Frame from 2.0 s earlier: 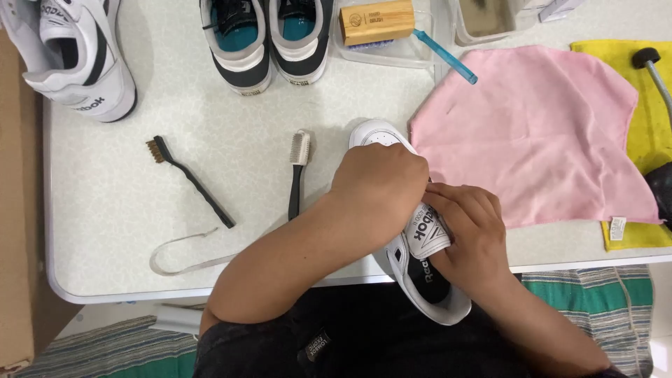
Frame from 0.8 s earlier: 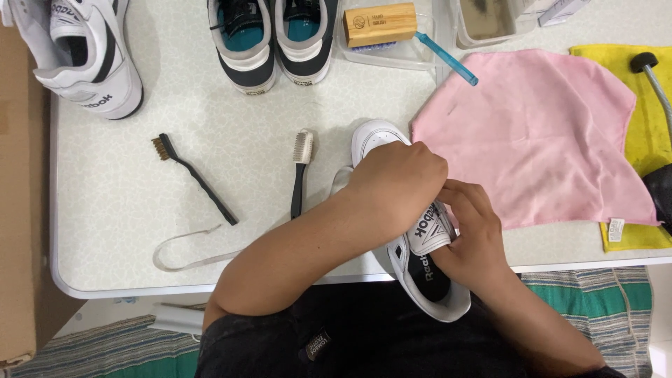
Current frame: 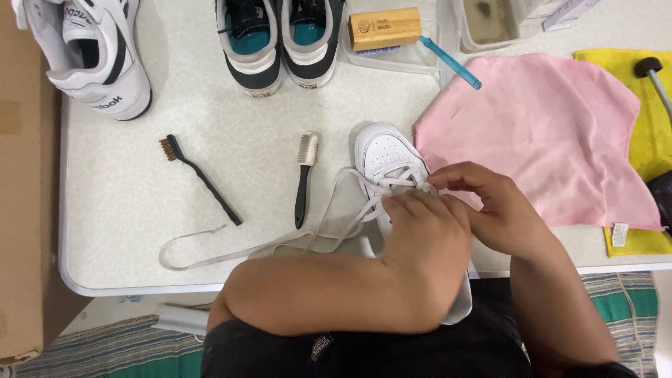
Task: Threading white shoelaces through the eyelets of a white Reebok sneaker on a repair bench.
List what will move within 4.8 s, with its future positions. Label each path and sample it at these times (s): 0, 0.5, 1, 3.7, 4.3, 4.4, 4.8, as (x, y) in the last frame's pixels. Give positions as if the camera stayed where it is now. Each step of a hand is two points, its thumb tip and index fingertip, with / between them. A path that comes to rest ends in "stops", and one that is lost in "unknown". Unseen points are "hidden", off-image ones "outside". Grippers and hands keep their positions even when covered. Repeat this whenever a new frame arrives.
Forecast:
white Reebok sneaker: (399, 187) (405, 178) (414, 229) (411, 207) (422, 226) stops
white shoelace: (315, 233) (321, 232) (211, 262) (354, 155) (333, 184) (332, 181) (330, 176)
left hand: (444, 244)/(431, 193) (437, 211)/(453, 183) (398, 192)/(430, 165) (118, 147)/(85, 178) (429, 183)/(434, 190) (423, 182)/(424, 189) (416, 193)/(413, 200)
right hand: (444, 199)/(432, 180) (459, 200)/(442, 181) (434, 185)/(426, 177) (448, 205)/(453, 176) (441, 204)/(445, 182) stops

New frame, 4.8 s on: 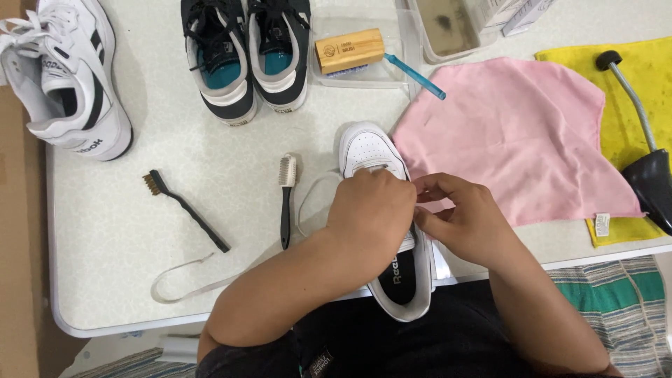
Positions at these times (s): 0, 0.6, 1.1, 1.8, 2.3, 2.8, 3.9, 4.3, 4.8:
white Reebok sneaker: (399, 239) (402, 241) (405, 241) (402, 240) (411, 240) (418, 238) (421, 238) stops
white shoelace: (304, 197) (303, 197) (306, 194) (304, 195) (305, 201) (310, 200) (319, 201) (317, 202) (318, 207)
left hand: (389, 206)/(387, 213) (401, 197)/(398, 187) (400, 202)/(401, 187) (398, 204)/(404, 185) (401, 200)/(406, 193) (409, 202)/(418, 194) (416, 203)/(420, 201) (418, 204)/(422, 196) (410, 203)/(412, 199)
right hand: (412, 215)/(413, 191) (410, 213)/(413, 190) (414, 212)/(416, 191) (417, 214)/(415, 192) (434, 208)/(419, 188) (442, 207)/(425, 187) (440, 207)/(421, 186) (438, 207)/(421, 188) (434, 209)/(418, 191)

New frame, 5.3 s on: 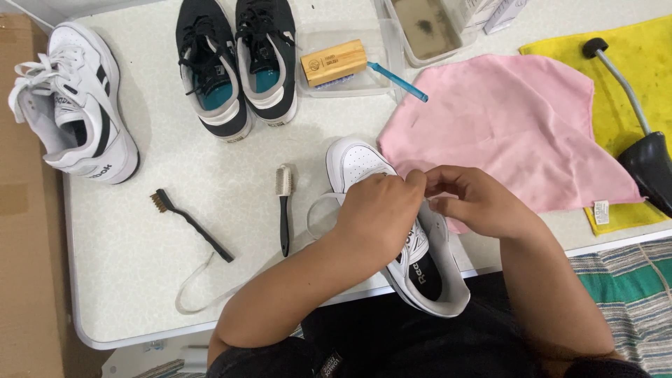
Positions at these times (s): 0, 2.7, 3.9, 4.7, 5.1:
white Reebok sneaker: (414, 239) (396, 223) (396, 229) (396, 229) (390, 226)
white shoelace: (312, 210) (438, 187) (445, 208) (445, 183) (350, 221)
left hand: (398, 204)/(402, 202) (382, 198)/(377, 173) (317, 210)/(342, 203) (331, 211)/(307, 190) (374, 221)/(359, 207)
right hand: (428, 205)/(410, 188) (495, 188)/(475, 160) unknown

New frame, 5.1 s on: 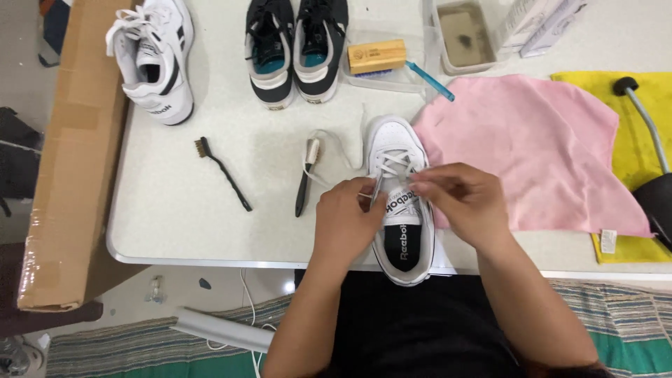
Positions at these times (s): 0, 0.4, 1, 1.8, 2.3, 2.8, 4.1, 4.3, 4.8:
white shoelace: (362, 191) (346, 191) (359, 184) (349, 171) (338, 195) (357, 202) (377, 178) (377, 184) (384, 177)
left hand: (384, 196)/(373, 183) (381, 198)/(375, 182) (387, 197)/(380, 181) (379, 183)/(381, 185) (189, 226)/(195, 220) (230, 250)/(243, 232) (380, 190)/(383, 191) (370, 189)/(375, 195) (382, 182)/(386, 196)
right hand: (416, 187)/(420, 174) (388, 188)/(385, 185) (394, 187)/(399, 186) (394, 195)/(396, 171) (404, 188)/(414, 168) (413, 182)/(429, 171) (421, 201)/(431, 179) stops

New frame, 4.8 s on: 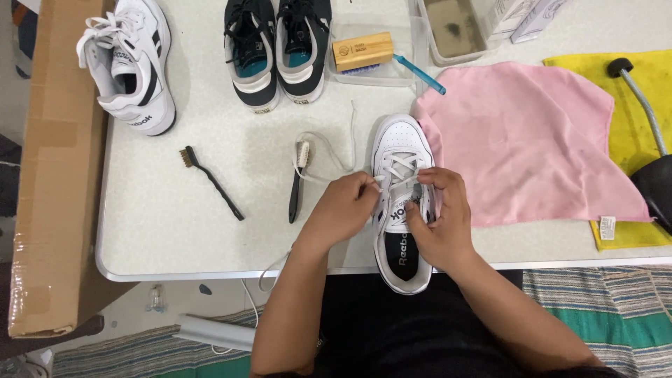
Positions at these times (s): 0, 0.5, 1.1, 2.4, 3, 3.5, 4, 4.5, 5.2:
white shoelace: (376, 181) (374, 179) (362, 160) (330, 177) (336, 177) (334, 177) (334, 176) (367, 188) (360, 193)
left hand: (373, 186)/(378, 200) (377, 190)/(378, 197) (376, 166)/(374, 175) (410, 187)/(416, 180) (404, 175)/(411, 176) (402, 185)/(414, 180) (400, 178)/(413, 178) (361, 193)/(372, 180) (345, 200)/(352, 195)
right hand: (411, 202)/(421, 181) (411, 203)/(421, 183) (408, 202)/(414, 170) (418, 198)/(424, 183) (422, 172)/(429, 175) (430, 185)/(422, 179) (426, 199)/(422, 178) (406, 221)/(408, 174) (408, 222)/(411, 176)

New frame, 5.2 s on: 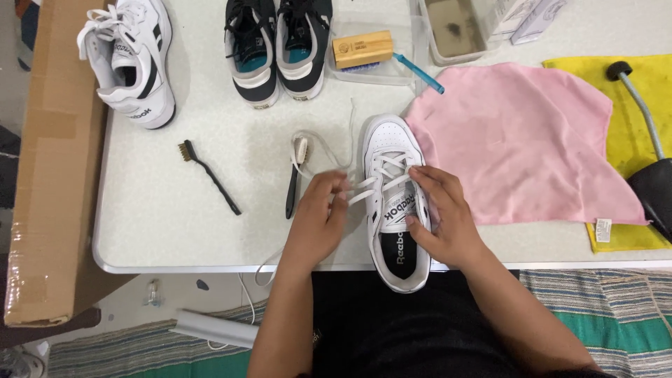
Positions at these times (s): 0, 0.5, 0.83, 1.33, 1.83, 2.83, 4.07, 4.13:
white shoelace: (359, 189) (341, 185) (323, 185) (302, 187) (303, 187) (295, 203) (318, 187) (319, 187)
white-headed suede brush: (294, 176) (299, 184) (303, 194) stops
left hand: (344, 195)/(352, 190) (282, 193)/(280, 201) (171, 195)/(174, 211) (5, 230)/(15, 215) (15, 237)/(8, 212) (179, 240)/(175, 228) (400, 188)/(409, 182) (403, 189)/(411, 180)
right hand: (407, 219)/(411, 173) (410, 222)/(425, 169) (411, 220)/(427, 170) (413, 220)/(426, 172) (409, 223)/(425, 173) (408, 221)/(424, 170) (408, 210)/(425, 176) (408, 210)/(425, 176)

